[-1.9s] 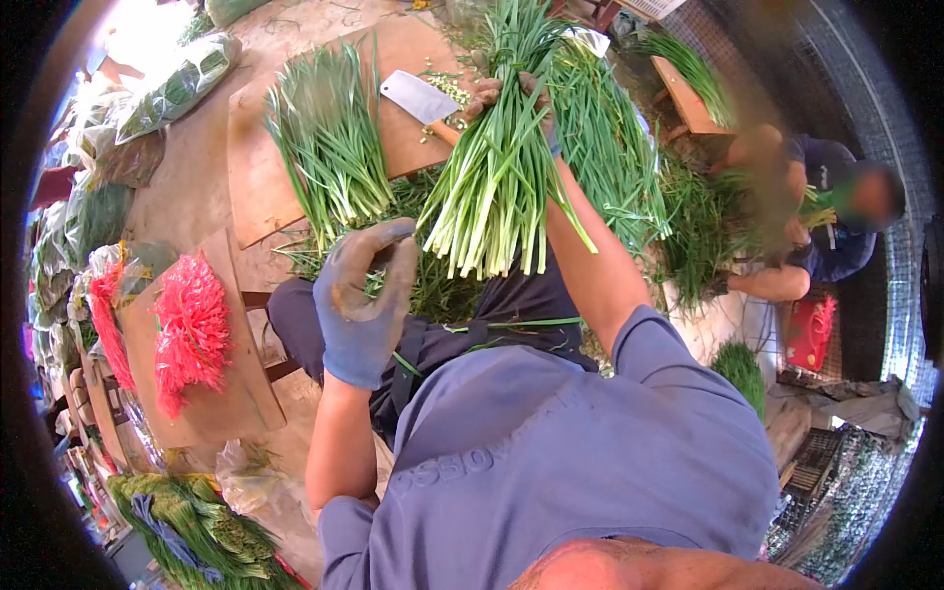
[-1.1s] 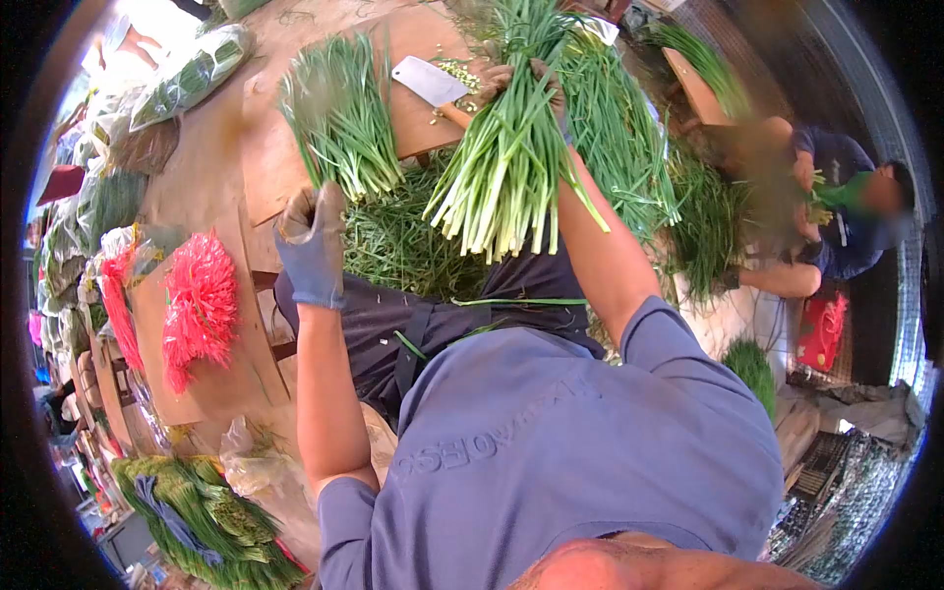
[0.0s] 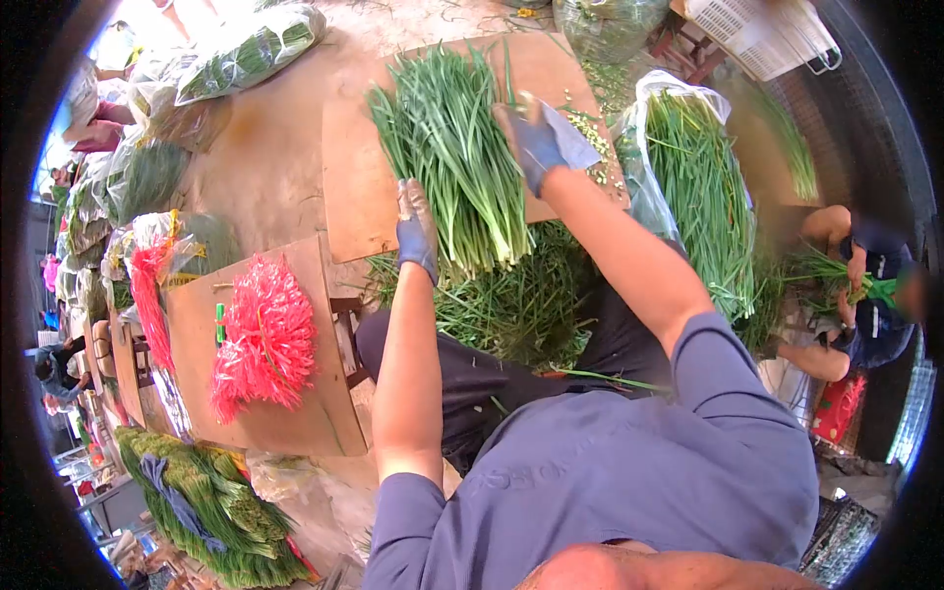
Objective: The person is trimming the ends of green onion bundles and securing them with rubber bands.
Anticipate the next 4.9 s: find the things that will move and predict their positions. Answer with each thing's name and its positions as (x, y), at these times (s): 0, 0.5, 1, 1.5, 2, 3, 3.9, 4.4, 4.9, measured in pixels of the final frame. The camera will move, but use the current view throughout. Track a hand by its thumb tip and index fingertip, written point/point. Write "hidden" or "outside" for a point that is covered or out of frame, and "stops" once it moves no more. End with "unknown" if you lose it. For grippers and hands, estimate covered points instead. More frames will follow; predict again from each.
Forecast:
pile of trimmed green onions: (447, 155) (460, 143) (464, 146) (448, 140) (446, 143) (443, 149) (469, 152) (458, 149) (443, 150)
left hand: (404, 189)/(409, 180) (462, 188)/(407, 183) (491, 189)/(442, 159) (506, 195)/(469, 158) unknown
right hand: (495, 107)/(524, 99) (489, 213)/(526, 175) (516, 200)/(529, 173) (509, 151)/(514, 126) (470, 127)/(474, 118) (435, 137)/(449, 137) (546, 325)/(549, 336) (440, 121)/(456, 112) (452, 118)/(459, 115)

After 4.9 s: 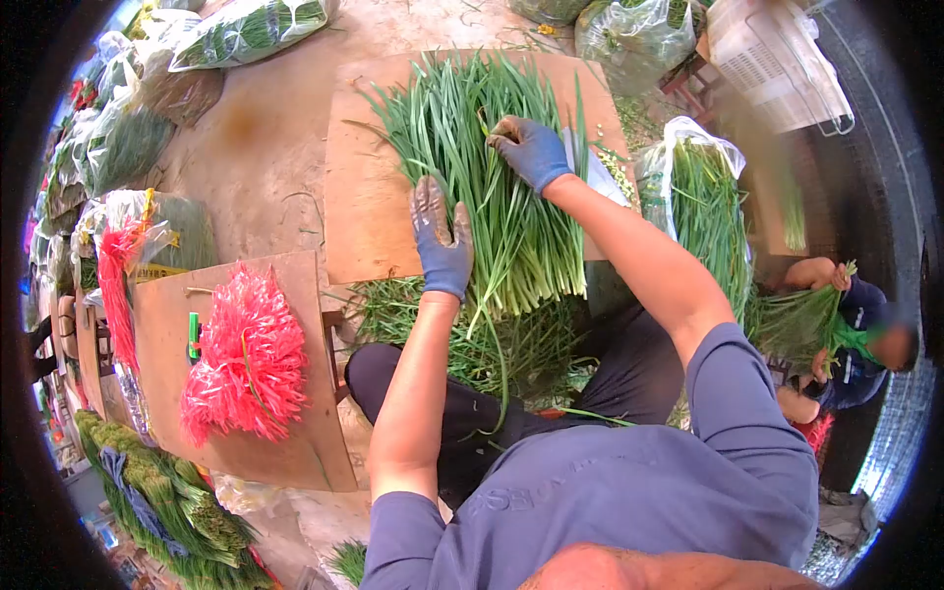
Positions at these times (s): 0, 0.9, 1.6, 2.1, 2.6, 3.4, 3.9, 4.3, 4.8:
pile of trimmed green onions: (482, 177) (488, 174) (490, 182) (513, 194) (505, 187) (512, 205) (530, 221) (529, 206) (523, 166)
left hand: (459, 208)/(435, 179) (507, 216)/(498, 183) (513, 247)/(520, 223) (511, 248)/(513, 207) (505, 239)/(517, 215) (505, 241)/(514, 219) (478, 233)/(476, 200) (493, 235)/(431, 221) (507, 219)/(443, 194)
right hand: (491, 141)/(497, 138) (506, 132)/(499, 123) (510, 130)/(503, 131) (533, 121)/(524, 121) (526, 278)/(528, 270) (506, 455)/(498, 444) (483, 322)/(472, 346) (564, 316)/(583, 334) (537, 240)/(564, 212)

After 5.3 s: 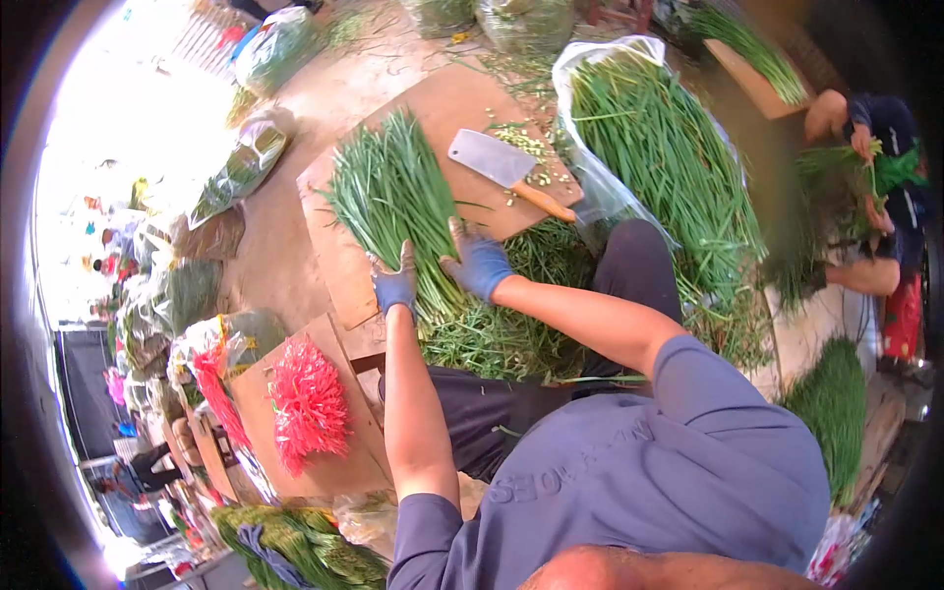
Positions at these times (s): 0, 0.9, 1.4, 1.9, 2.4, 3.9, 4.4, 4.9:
pile of trimmed green onions: (395, 204) (379, 208) (383, 206) (384, 205) (378, 206) (385, 212) (394, 221) (388, 224)
left hand: (408, 243)/(367, 254) (471, 233)/(459, 195) (473, 234)/(460, 196) (472, 234)/(462, 197) (455, 236)/(442, 199) (443, 236)/(435, 217) (455, 253)/(449, 233) (456, 253)/(453, 223)
right hand: (443, 259)/(459, 216) (391, 155)/(388, 140) (395, 138)/(404, 135) (397, 145)/(391, 132) (416, 171)/(404, 151) (446, 174)/(460, 163) (433, 188)/(442, 200) (491, 209)/(481, 208)

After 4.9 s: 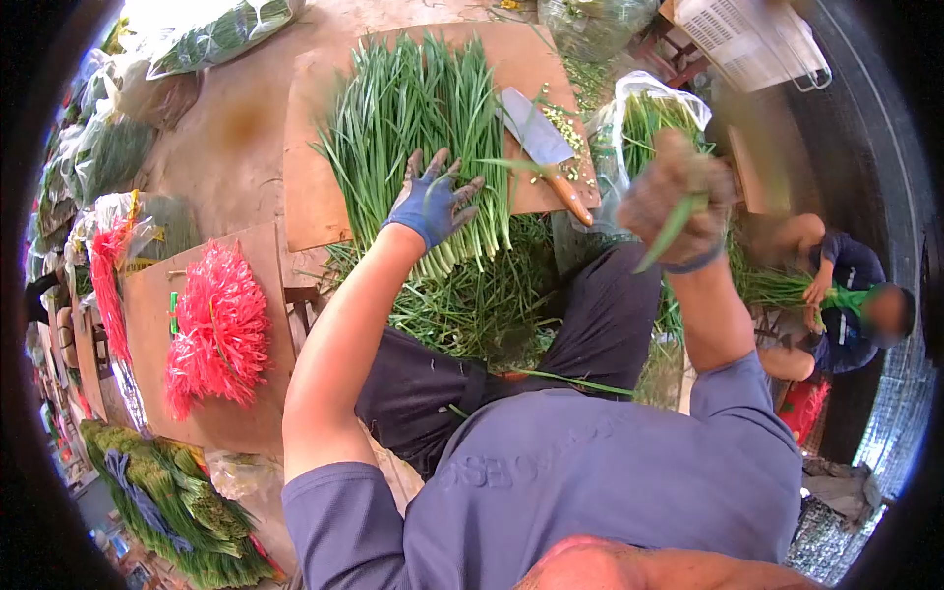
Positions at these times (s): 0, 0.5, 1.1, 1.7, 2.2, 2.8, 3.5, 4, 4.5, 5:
pile of trimmed green onions: (416, 145) (433, 158) (433, 158) (412, 140) (415, 133) (416, 130) (417, 131) (421, 124) (410, 128) (401, 138)
left hand: (474, 208)/(483, 175) (461, 148)/(463, 135) (401, 175)/(401, 159) (422, 210)/(417, 176) (456, 197)/(454, 161) (489, 197)/(482, 153) (397, 181)/(356, 170) (489, 128)/(477, 91) (490, 135)/(473, 97) (488, 138)/(471, 99)
right hand: (685, 206)/(664, 197) (515, 237)/(521, 228) (473, 249)/(497, 196) (441, 196)/(456, 192) (472, 90)/(482, 93) (496, 75)/(488, 91) (469, 188)/(490, 164) (478, 54)/(470, 45) (487, 29)/(487, 21) (392, 63)/(404, 61)

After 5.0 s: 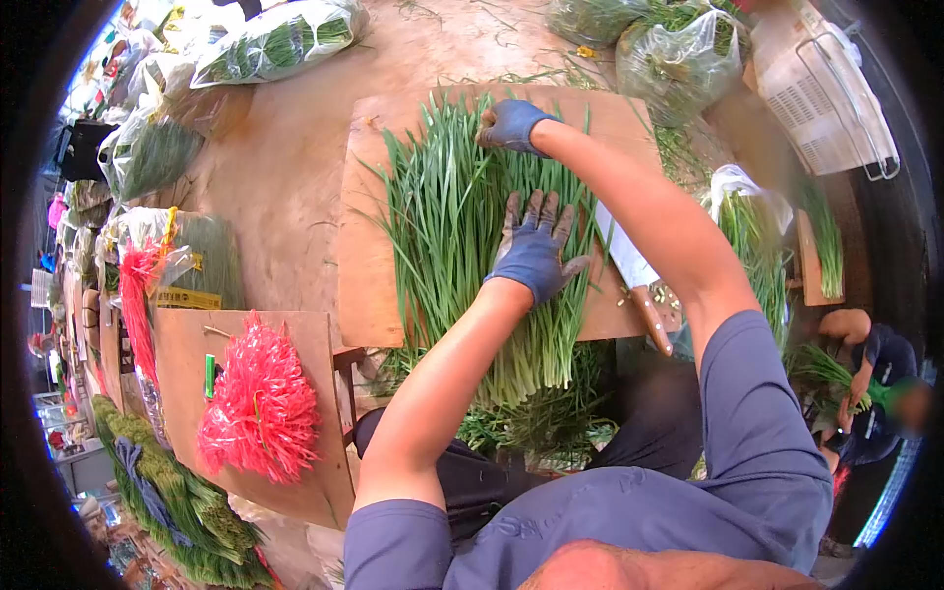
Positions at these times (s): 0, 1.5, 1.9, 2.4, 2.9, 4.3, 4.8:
pile of trimmed green onions: (484, 243) (494, 240) (492, 235) (563, 269) (551, 260) (511, 237) (511, 237)
bunch of green onions: hidden hidden hidden hidden (779, 375) (794, 437) (806, 474)
left hand: (584, 258)/(568, 204) (590, 259)/(580, 210) (595, 265)/(587, 217) (659, 409)/(658, 375) (642, 423)/(636, 396) (670, 457)/(671, 433) (718, 453)/(765, 439)
right hand: (476, 139)/(489, 135) (667, 102)/(678, 107) (806, 363)/(811, 348) (737, 438)/(744, 417) (764, 404)/(772, 397) (786, 471)/(787, 450) (761, 543)/(781, 494)

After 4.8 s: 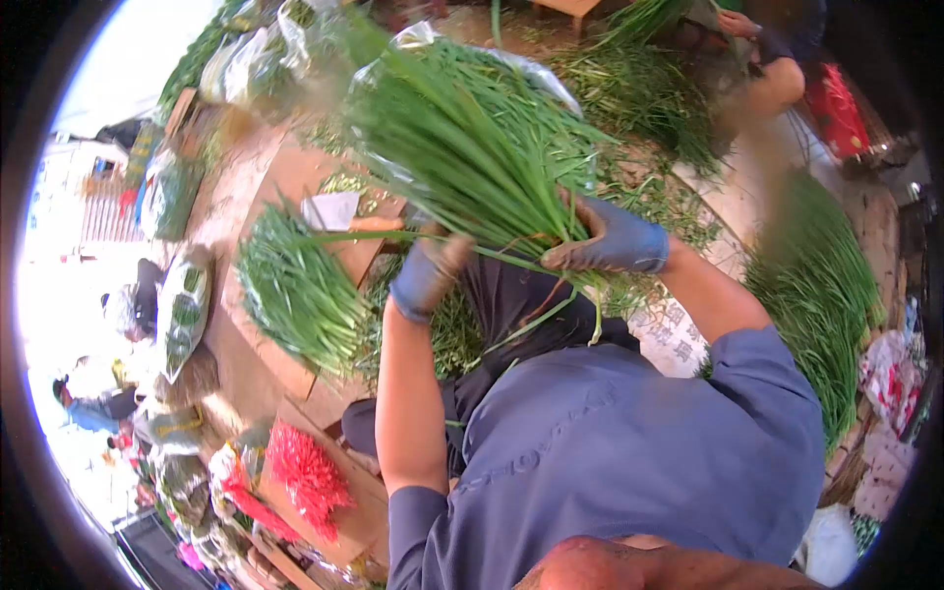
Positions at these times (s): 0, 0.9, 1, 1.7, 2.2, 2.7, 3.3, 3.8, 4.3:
bunch of green onions: (465, 162) (275, 387) (259, 408) (251, 442) (255, 463) (262, 445) (268, 444) (275, 414) (288, 407)
left hand: (466, 239)/(451, 189) (176, 397)/(172, 369) (164, 430)/(158, 411) (179, 461)/(172, 441) (187, 461)/(187, 447) (193, 461)/(191, 446) (206, 446)/(206, 438) (222, 469)/(218, 455) (251, 456)/(251, 449)
right hand: (547, 267)/(521, 196) (385, 256)/(378, 260) (410, 296)/(403, 290) (452, 370)/(444, 354) (334, 398)/(348, 391) (362, 422)/(359, 390) (321, 396)/(326, 382) (444, 362)/(449, 336) (328, 367)/(327, 370)

